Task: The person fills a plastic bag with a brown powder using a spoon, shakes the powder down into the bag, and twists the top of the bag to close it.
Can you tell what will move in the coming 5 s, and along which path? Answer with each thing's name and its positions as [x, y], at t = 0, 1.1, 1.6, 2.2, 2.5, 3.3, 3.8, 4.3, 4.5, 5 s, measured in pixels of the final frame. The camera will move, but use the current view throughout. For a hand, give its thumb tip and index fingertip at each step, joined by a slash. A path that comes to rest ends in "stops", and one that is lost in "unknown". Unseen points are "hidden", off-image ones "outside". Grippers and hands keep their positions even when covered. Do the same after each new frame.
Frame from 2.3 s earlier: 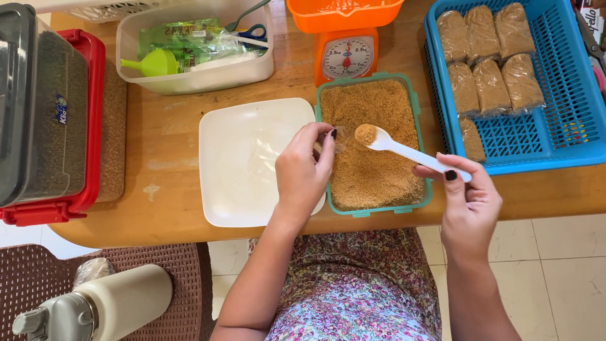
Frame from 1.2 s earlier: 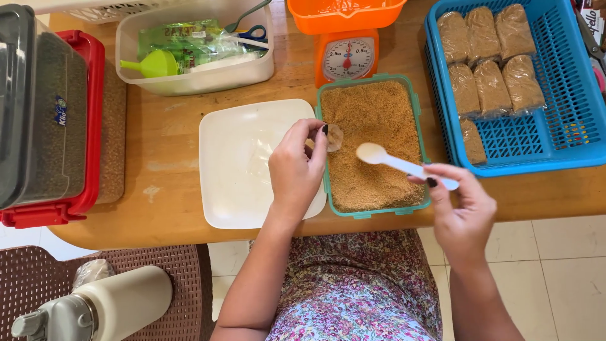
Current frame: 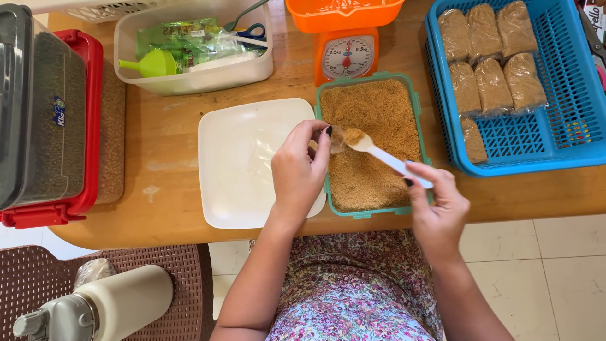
white plastic spoon: [386, 158] [349, 154] [405, 163] [386, 148] [402, 151] [345, 156] [415, 141] [385, 141] [383, 141] [405, 147]
long clear plastic bag: [332, 142] [318, 145] [332, 141] [331, 141] [333, 142] [315, 147] [332, 140] stops
right hand: [411, 178]/[409, 165] [380, 171]/[362, 166] [429, 172]/[422, 165] [410, 167]/[405, 154] [440, 169]/[426, 160] [369, 174]/[358, 170] [440, 157]/[435, 149] [404, 159]/[398, 148] [405, 158]/[399, 145] [443, 163]/[432, 152]

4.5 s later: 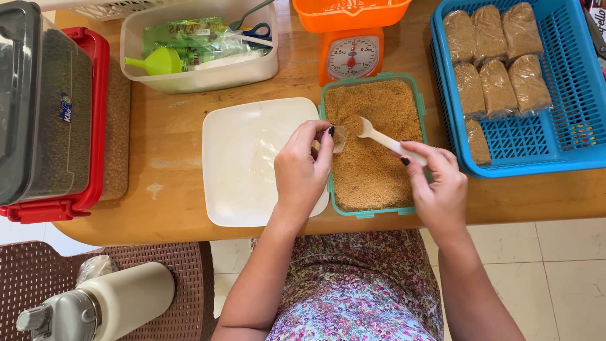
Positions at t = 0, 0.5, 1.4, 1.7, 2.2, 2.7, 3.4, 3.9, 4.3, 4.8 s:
white plastic spoon: [387, 141] [410, 147] [372, 154] [419, 120] [388, 139] [398, 149] [382, 155] [361, 154] [408, 146] [405, 154]
long clear plastic bag: [337, 140] [339, 140] [332, 141] [336, 140] [335, 140] [339, 141] [324, 145] [324, 142] [304, 134] [326, 50]
left hand: [326, 133]/[330, 128] [329, 134]/[333, 129] [320, 131]/[325, 127] [324, 131]/[329, 128] [323, 133]/[327, 128] [328, 134]/[332, 128] [330, 136]/[335, 132] [315, 130]/[320, 126] [292, 105]/[296, 105] unknown
right hand: [409, 158]/[403, 145] [448, 164]/[437, 153] [406, 180]/[392, 174] [441, 144]/[434, 131] [409, 158]/[402, 145] [423, 167]/[414, 151] [411, 172]/[402, 161] [400, 176]/[380, 170] [432, 168]/[427, 151] [427, 175]/[426, 163]

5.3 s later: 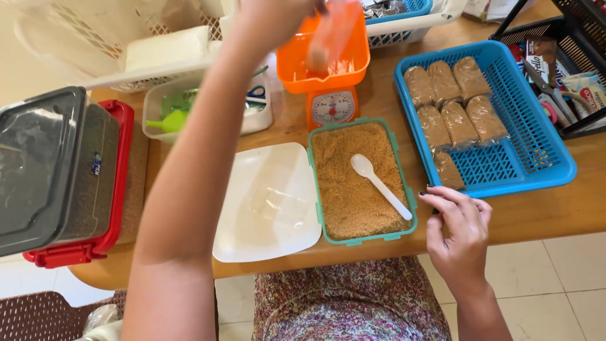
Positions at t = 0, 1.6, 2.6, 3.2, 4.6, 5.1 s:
long clear plastic bag: [328, 40] [363, 174] [340, 182] [342, 179] [340, 185] [333, 182]
right hand: [438, 211]/[421, 199] [347, 245]/[345, 219] [341, 260]/[326, 249] [348, 239]/[342, 245] [345, 233]/[339, 236] [339, 240]/[329, 224]

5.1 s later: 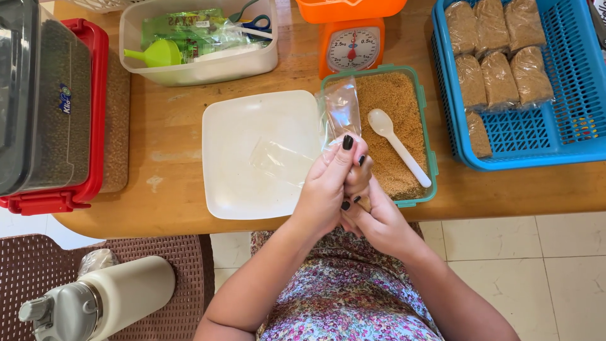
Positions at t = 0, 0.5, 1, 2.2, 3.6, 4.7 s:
long clear plastic bag: [346, 137] [335, 152] [333, 156] [349, 157] [351, 152] [330, 129]
left hand: [350, 138]/[362, 161] [327, 117]/[341, 137] [324, 118]/[335, 137] [346, 122]/[357, 142] [355, 118]/[367, 138] [338, 129]/[350, 151]
right hand: [345, 201]/[336, 184] [339, 207]/[330, 202] [361, 206]/[352, 223] [364, 177]/[365, 206] [350, 189]/[349, 171] [346, 186]/[347, 176]

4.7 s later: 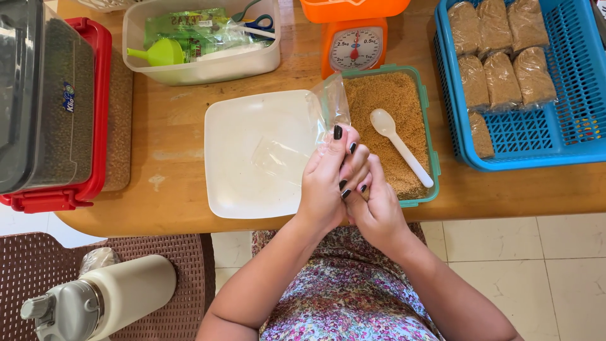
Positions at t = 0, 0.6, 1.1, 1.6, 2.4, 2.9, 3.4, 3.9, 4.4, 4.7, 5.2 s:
long clear plastic bag: [333, 128] [341, 152] [344, 149] [356, 142] [339, 147] [326, 145] [321, 142] [342, 149] [348, 150] [350, 137] [339, 123]
left hand: [341, 128]/[354, 150] [336, 117]/[352, 136] [345, 122]/[360, 143] [362, 131]/[377, 155] [333, 111]/[351, 129] [317, 106]/[334, 123] [310, 107]/[326, 122] [332, 115]/[347, 132] [343, 117]/[359, 135] [351, 120]/[371, 134] [346, 132]/[363, 154]
right hand: [348, 184]/[349, 175] [343, 187]/[341, 189] [359, 176]/[358, 198] [352, 179]/[346, 169] [341, 202]/[339, 198] [356, 200]/[344, 194] [361, 196]/[348, 199] [373, 216]/[346, 181] [365, 213]/[349, 152] [361, 191]/[349, 164] [351, 193]/[356, 177]

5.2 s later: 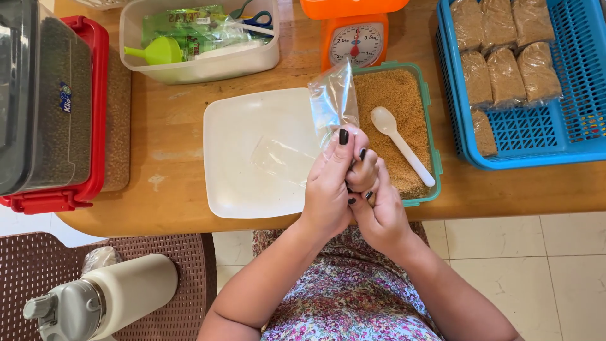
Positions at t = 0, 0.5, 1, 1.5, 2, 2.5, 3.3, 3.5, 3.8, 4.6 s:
long clear plastic bag: [339, 123] [330, 124] [330, 124] [333, 124] [386, 160] [382, 181] [381, 165] [344, 155] [343, 128] [343, 135]
left hand: [345, 133]/[363, 155] [337, 135]/[353, 158] [336, 135]/[351, 157] [342, 136]/[355, 158] [369, 181]/[366, 209] [369, 193]/[360, 225] [366, 178]/[374, 195] [341, 149]/[355, 163] [340, 134]/[358, 146] [350, 137]/[366, 146]
right hand: [352, 194]/[357, 177] [348, 195]/[353, 178] [348, 193]/[353, 182] [348, 195]/[352, 183] [374, 195]/[336, 171] [434, 133]/[383, 136] [409, 126]/[372, 138] [396, 169]/[364, 122] [338, 183]/[341, 186] [356, 172]/[341, 180]

